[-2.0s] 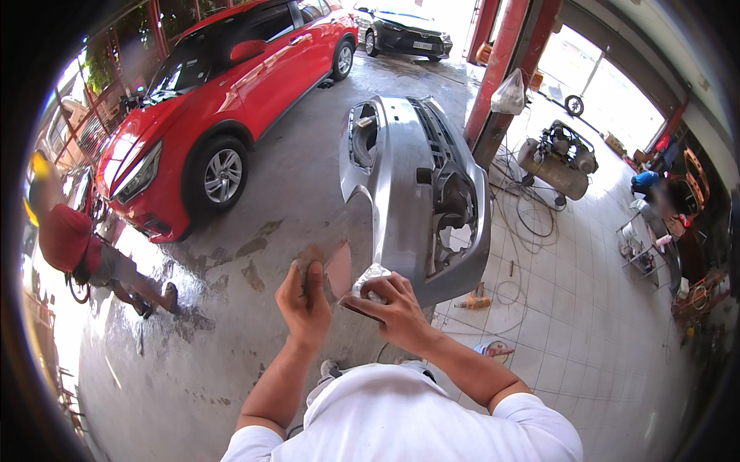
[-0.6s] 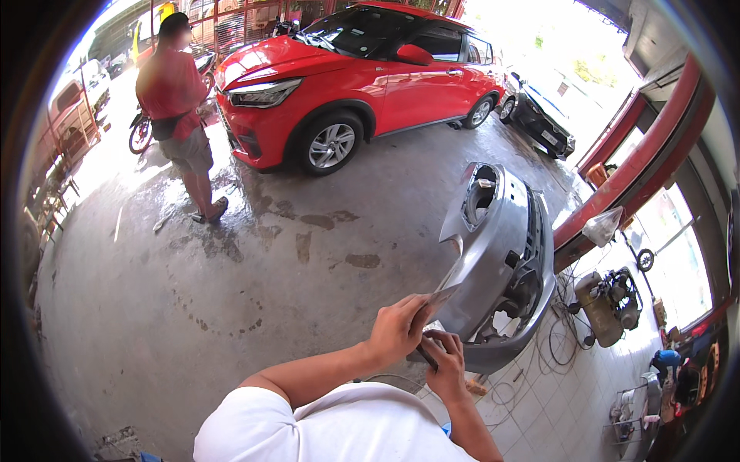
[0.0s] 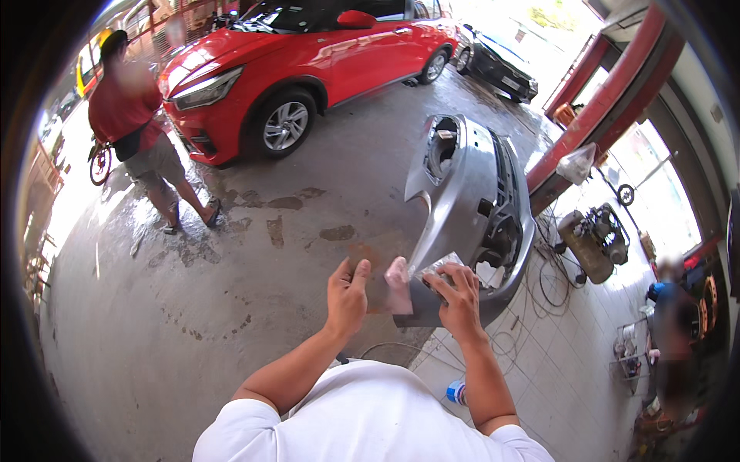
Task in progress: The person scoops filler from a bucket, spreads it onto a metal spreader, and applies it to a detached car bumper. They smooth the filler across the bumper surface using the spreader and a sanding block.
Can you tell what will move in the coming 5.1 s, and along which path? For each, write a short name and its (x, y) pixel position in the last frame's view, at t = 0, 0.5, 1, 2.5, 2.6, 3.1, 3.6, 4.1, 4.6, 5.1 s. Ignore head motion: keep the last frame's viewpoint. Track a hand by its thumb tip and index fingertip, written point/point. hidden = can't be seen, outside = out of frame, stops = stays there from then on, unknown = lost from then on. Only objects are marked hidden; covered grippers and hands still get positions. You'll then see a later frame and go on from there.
metal mixing plate with pink filler: (380, 280) (398, 248) (387, 225) (389, 292) (391, 291) (357, 241) (361, 268) (375, 251) (383, 274) (382, 256)
small metal spreader with dark grip: (441, 275) (413, 280) (403, 288) (425, 273) (422, 273) (391, 296) (416, 276) (394, 283) (421, 279) (389, 307)
left hand: (366, 262)/(372, 263) (384, 258)/(388, 250) (372, 229)/(374, 223) (382, 281)/(382, 278) (386, 285)/(386, 280) (346, 242)/(346, 240) (348, 262)/(351, 264) (364, 253)/(363, 252) (363, 256)/(376, 256) (367, 265)/(366, 258)
right hand: (440, 301)/(425, 280) (417, 314)/(396, 291) (407, 317)/(390, 297) (427, 304)/(412, 276) (426, 300)/(410, 272) (394, 328)/(377, 309) (420, 306)/(397, 288) (401, 313)/(373, 294) (424, 305)/(406, 285) (400, 328)/(370, 306)

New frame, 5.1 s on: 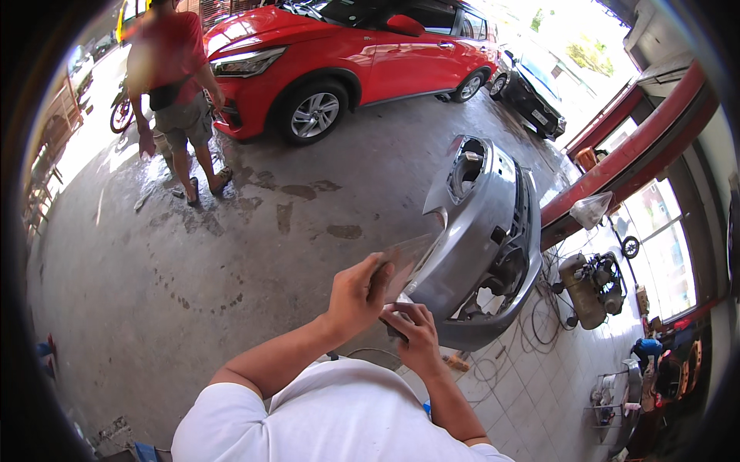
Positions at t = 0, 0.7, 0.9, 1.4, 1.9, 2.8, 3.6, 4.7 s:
metal mixing plate with pink filler: (404, 263) (391, 267) (387, 270) (383, 281) (398, 282) (378, 268) (375, 244) (382, 256)
small metal spreader with dark grip: (397, 314) (394, 307) (416, 297) (411, 302) (409, 301) (413, 312) (410, 301) (387, 310)
left hand: (388, 270)/(387, 263) (378, 270)/(373, 270) (378, 271)/(376, 267) (371, 260)/(379, 262) (392, 286)/(393, 281) (359, 256)/(368, 254) (360, 250)/(358, 246) (368, 248)/(369, 241)
right hand: (402, 337)/(378, 311) (400, 338)/(378, 311) (411, 328)/(395, 299) (400, 328)/(405, 301) (411, 323)/(397, 298) (402, 324)/(413, 300) (408, 332)/(401, 309) (390, 334)/(370, 314)

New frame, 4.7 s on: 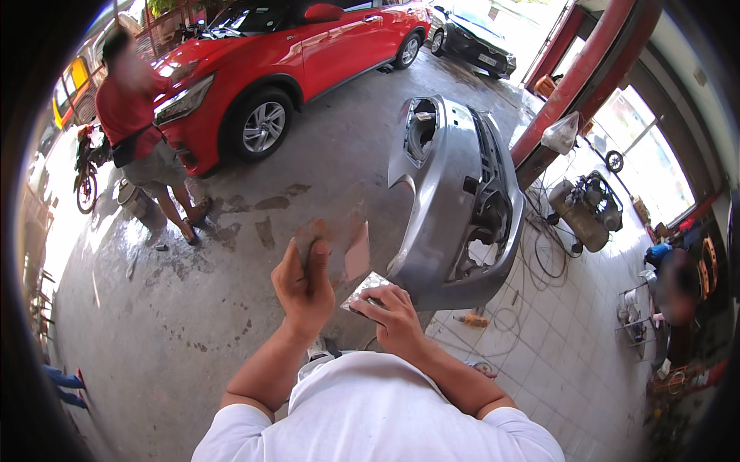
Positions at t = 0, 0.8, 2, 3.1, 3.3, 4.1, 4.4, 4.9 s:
metal mixing plate with pink filler: (336, 246) (355, 253) (334, 231) (373, 268) (368, 252) (337, 255) (341, 260) (337, 273)
small metal spreader with dark grip: (368, 295) (377, 273) (392, 279) (394, 271) (377, 288) (364, 292) (367, 276) (376, 266)
left hand: (320, 243)/(320, 235) (350, 259)/(350, 251) (314, 227)/(323, 223) (368, 272)/(369, 266) (358, 262)/(358, 255) (324, 258)/(319, 259) (333, 270)/(330, 267) (318, 259)/(330, 258)
right hand: (379, 317)/(352, 304) (386, 298)/(362, 280) (404, 287)/(409, 255) (403, 294)/(381, 276) (386, 311)/(360, 297) (378, 320)/(343, 303) (379, 307)/(346, 286) (386, 287)/(366, 268)

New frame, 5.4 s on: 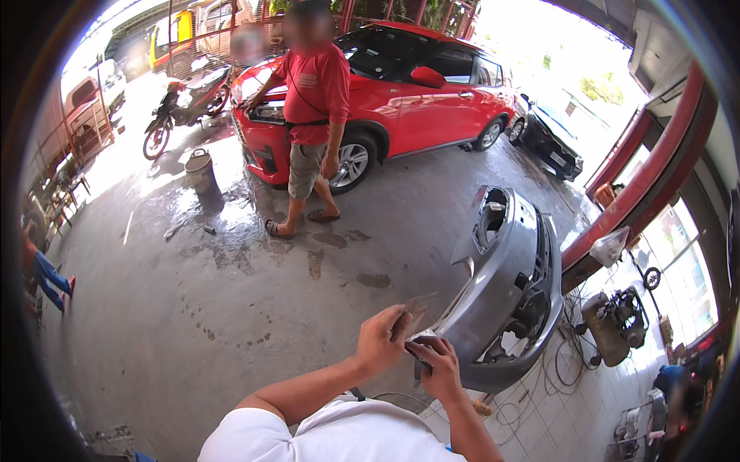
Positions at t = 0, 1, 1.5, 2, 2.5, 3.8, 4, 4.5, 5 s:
metal mixing plate with pink filler: (414, 315) (433, 322) (442, 305) (427, 318) (421, 294) (447, 233) (459, 218) (470, 216) (491, 189)
small metal spreader with dark grip: (421, 344) (457, 332) (445, 331) (456, 330) (421, 332) (468, 242) (458, 248) (498, 246) (491, 210)
left hand: (407, 316)/(404, 314) (426, 307)/(420, 307) (437, 307)/(433, 307) (416, 296)/(422, 300) (410, 298)/(409, 298) (440, 233)/(438, 234) (453, 211)/(453, 214) (469, 201)/(469, 207) (489, 183)/(490, 186)
right hand: (430, 367)/(409, 344) (451, 363)/(442, 335) (440, 361)/(429, 334) (451, 355)/(449, 329) (424, 358)/(407, 333) (456, 260)/(453, 235) (448, 266)/(446, 241) (483, 255)/(487, 233) (472, 214)/(482, 195)

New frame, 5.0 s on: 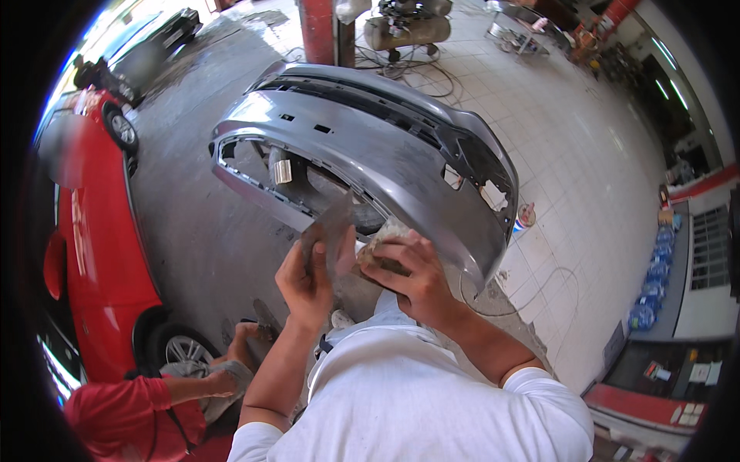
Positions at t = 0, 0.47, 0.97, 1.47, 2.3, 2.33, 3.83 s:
metal mixing plate with pink filler: (331, 238) (325, 158) (340, 95) (319, 105) (311, 116) (311, 116) (315, 125)
small metal spreader with dark grip: (385, 247) (358, 192) (364, 143) (405, 142) (398, 145) (400, 142) (386, 171)
left hand: (317, 244)/(317, 236) (299, 144)/(310, 140) (326, 91)/(335, 93) (306, 91)/(314, 95) (300, 102)/(308, 106) (300, 102)/(308, 106) (304, 111)/(311, 115)
right hand: (390, 287)/(359, 270) (355, 213)/(340, 179) (361, 175)/(344, 140) (404, 148)/(396, 138) (401, 155)/(394, 143) (402, 152)/(395, 142) (381, 183)/(378, 163)

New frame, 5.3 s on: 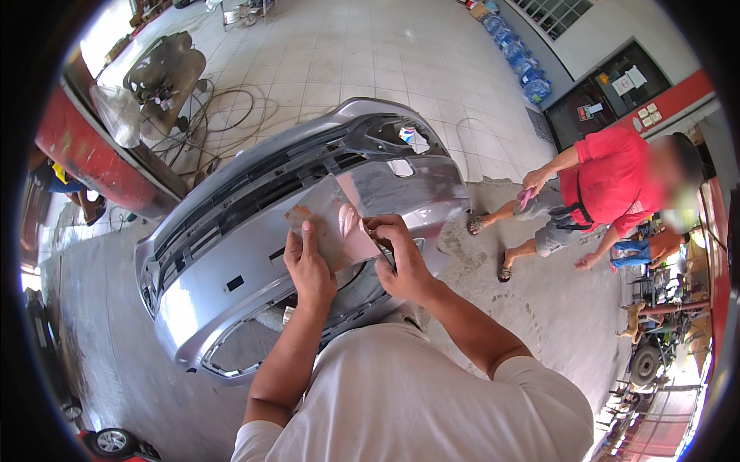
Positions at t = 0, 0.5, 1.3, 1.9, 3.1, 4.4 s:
metal mixing plate with pink filler: (332, 225) (358, 216) (270, 234) (283, 236) (285, 239) (329, 238)
small metal spreader with dark grip: (379, 244) (388, 237) (404, 221) (413, 216) (385, 234) (371, 250)
left hand: (304, 224)/(311, 216) (349, 218)/(348, 210) (250, 231)/(254, 225) (263, 235)/(268, 229) (266, 239)/(274, 237) (315, 238)/(315, 230)
right hand: (380, 258)/(371, 233) (393, 264)/(370, 251) (408, 235)/(392, 218) (419, 229)/(405, 210) (382, 251)/(370, 236) (387, 266)/(359, 256)

